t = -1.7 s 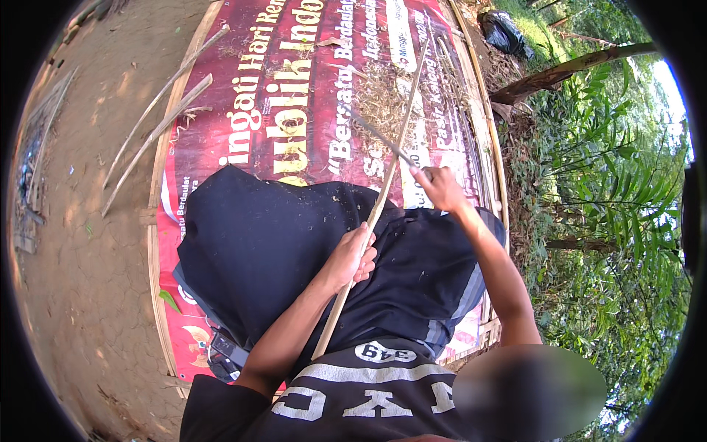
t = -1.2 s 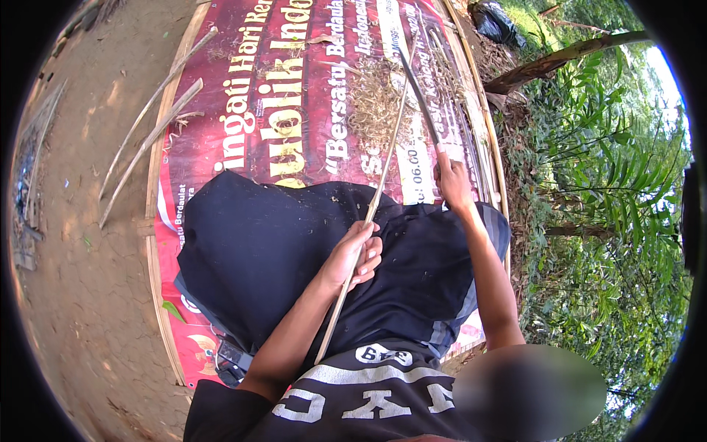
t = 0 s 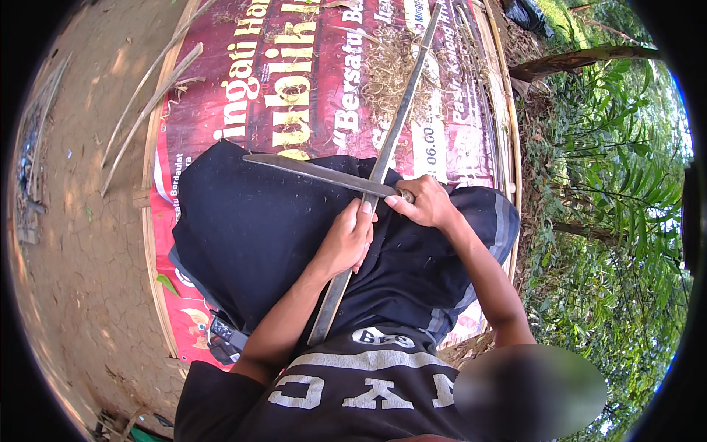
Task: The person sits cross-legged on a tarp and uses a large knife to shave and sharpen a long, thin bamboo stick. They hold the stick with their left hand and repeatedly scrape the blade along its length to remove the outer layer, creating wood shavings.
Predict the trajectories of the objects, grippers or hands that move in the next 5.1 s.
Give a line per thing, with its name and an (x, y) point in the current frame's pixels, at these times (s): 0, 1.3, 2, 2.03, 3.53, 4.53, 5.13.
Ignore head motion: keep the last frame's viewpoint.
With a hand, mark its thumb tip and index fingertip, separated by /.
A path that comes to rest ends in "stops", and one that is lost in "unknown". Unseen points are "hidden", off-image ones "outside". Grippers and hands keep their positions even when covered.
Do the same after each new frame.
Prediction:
large knife: (329, 176) (318, 177) (373, 100) (363, 111) (318, 183) (397, 116) (430, 78)
left hand: (369, 202)/(374, 221) (351, 194)/(363, 217) stops
right hand: (388, 199)/(407, 200) (382, 188)/(404, 184) (414, 146)/(423, 149) (407, 154)/(419, 157) (385, 189)/(405, 182) (419, 144)/(435, 153) (437, 112)/(446, 131)

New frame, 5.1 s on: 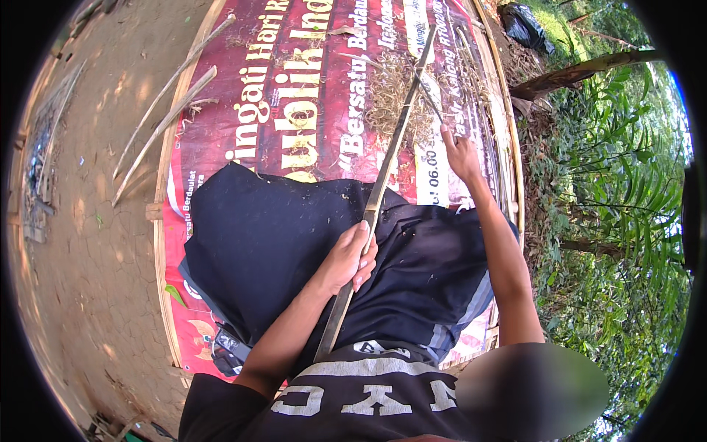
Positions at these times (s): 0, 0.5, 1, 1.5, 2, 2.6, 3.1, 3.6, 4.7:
long thin bamboo strip: (383, 179) (378, 185) stops
large knife: (431, 102) (361, 171) (308, 213) (321, 213) (321, 217) (342, 198) (363, 156) (349, 185) (324, 211)
right hand: (438, 135)/(447, 153) (410, 205)/(428, 208) (376, 234)/(396, 229) (384, 228)/(404, 223) (386, 218)/(405, 215) (402, 200)/(418, 194) (407, 177)/(418, 177) (390, 210)/(408, 216) (390, 208)/(409, 201)

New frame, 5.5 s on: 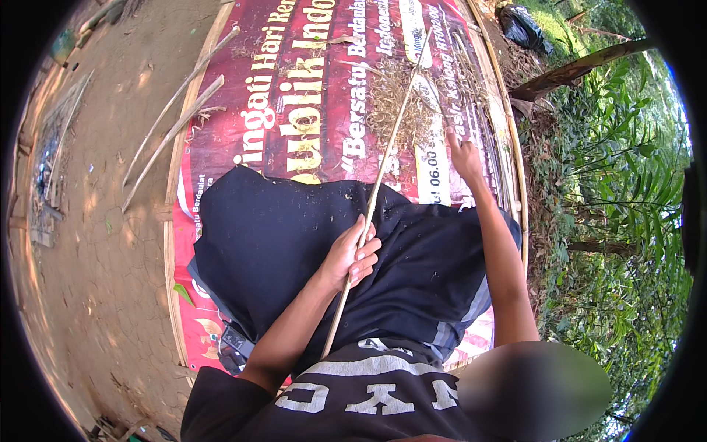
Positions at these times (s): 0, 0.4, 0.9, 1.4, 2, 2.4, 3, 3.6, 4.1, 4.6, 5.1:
long thin bamboo strip: (378, 183) (382, 184) (388, 193) (412, 163) (402, 163) (392, 156) (392, 156) (397, 160) (396, 157) stops
large knife: (437, 102) (441, 102) (442, 92) (463, 92) (435, 105) (338, 175) (367, 156) (346, 199) (407, 146) (350, 167) (377, 176)
left hand: (355, 218)/(365, 238) (374, 240)/(375, 227) (367, 288)/(372, 276) (377, 239)/(380, 252) (374, 207)/(382, 213) (367, 196)/(378, 212) (376, 204)/(387, 227) (384, 209)/(396, 230) (382, 212)/(391, 231) stops
right hand: (439, 134)/(444, 151) (450, 139)/(441, 167) (447, 135)/(435, 162) (460, 137)/(442, 160) (443, 146)/(435, 174) (389, 206)/(403, 214) (406, 197)/(421, 202) (406, 203)/(422, 200) (430, 181)/(441, 183) (395, 199)/(413, 204) (416, 197)/(431, 196)

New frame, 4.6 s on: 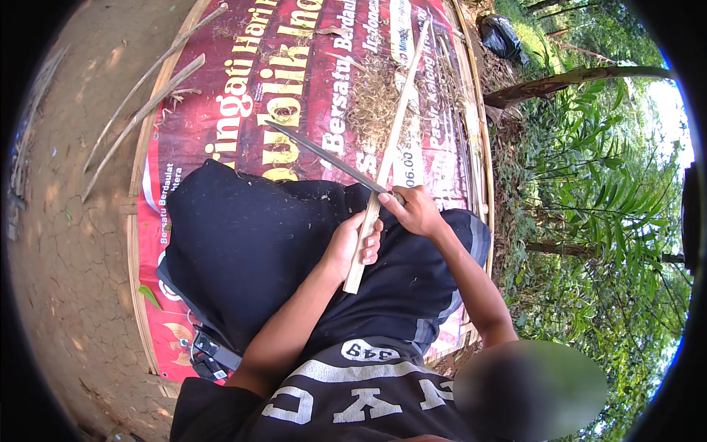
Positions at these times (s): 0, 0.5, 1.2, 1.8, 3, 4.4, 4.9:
large knife: (335, 161) (360, 173) (337, 191) (374, 150) (386, 136) (337, 172) (387, 105)
right hand: (380, 198)/(395, 203) (399, 197)/(412, 197) (395, 200)/(411, 203) (412, 184)/(425, 190) (414, 172)/(427, 184) (402, 174)/(419, 177) (414, 151)/(419, 167)

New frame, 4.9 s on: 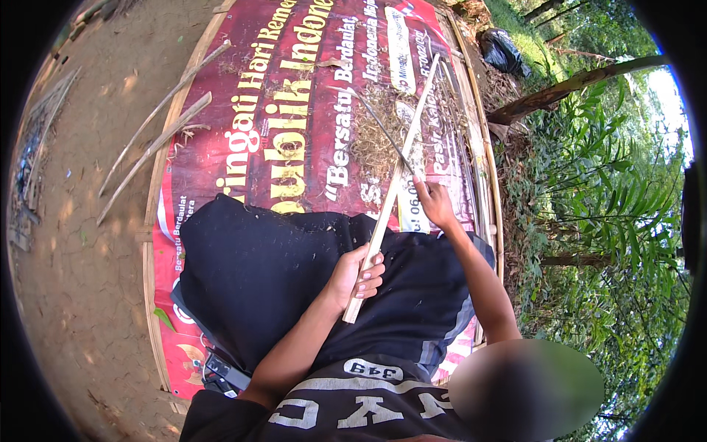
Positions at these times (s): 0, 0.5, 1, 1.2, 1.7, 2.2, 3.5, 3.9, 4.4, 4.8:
large knife: (388, 135) (323, 232) (360, 171) (418, 140) (425, 130) (337, 224) (358, 198) (399, 168) (437, 145) (399, 191)
right hand: (416, 179)/(422, 194) (383, 255)/(402, 252) (406, 197)/(420, 206) (425, 170)/(433, 182) (430, 168)/(437, 180) (387, 263)/(399, 265) (397, 240)/(409, 244) (427, 216)/(427, 215) (441, 182)/(445, 199) (418, 217)/(425, 233)

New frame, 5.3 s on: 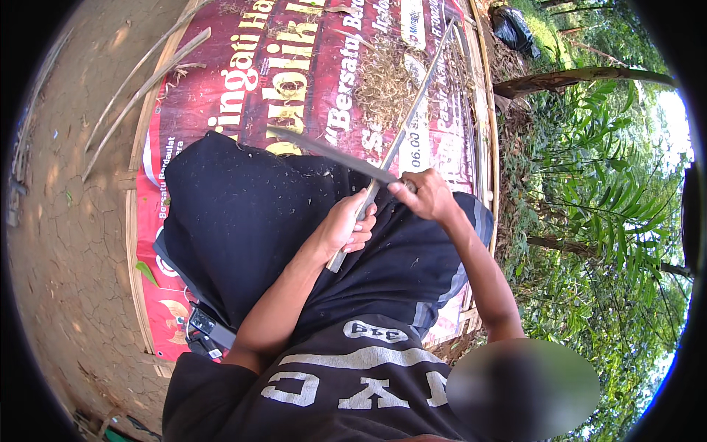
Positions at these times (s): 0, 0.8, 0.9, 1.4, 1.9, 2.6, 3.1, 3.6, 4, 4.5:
long thin bamboo strip: (394, 147) (395, 141) (401, 143) (398, 140) (396, 132) (404, 133) (430, 130) (412, 104) (419, 111) (407, 112)
large knife: (340, 158) (370, 115) (335, 147) (459, 88) (331, 123) (420, 103) (435, 103) (437, 99) (430, 111) (347, 134)
left hand: (365, 190)/(369, 213) (366, 183)/(369, 209) (367, 185)/(371, 212) (364, 182)/(377, 208) (354, 176)/(362, 203) (346, 223)/(348, 233) (378, 219)/(376, 229) (353, 181)/(363, 189) (369, 204)/(374, 196) (356, 196)/(370, 209)
right hand: (391, 186)/(410, 189) (410, 158)/(424, 170) (387, 177)/(404, 179) (466, 127)/(459, 154) (379, 176)/(386, 192) (415, 164)/(398, 188) (431, 169)/(411, 191) (433, 169)/(414, 190) (429, 174)/(410, 196) (383, 188)/(384, 202)

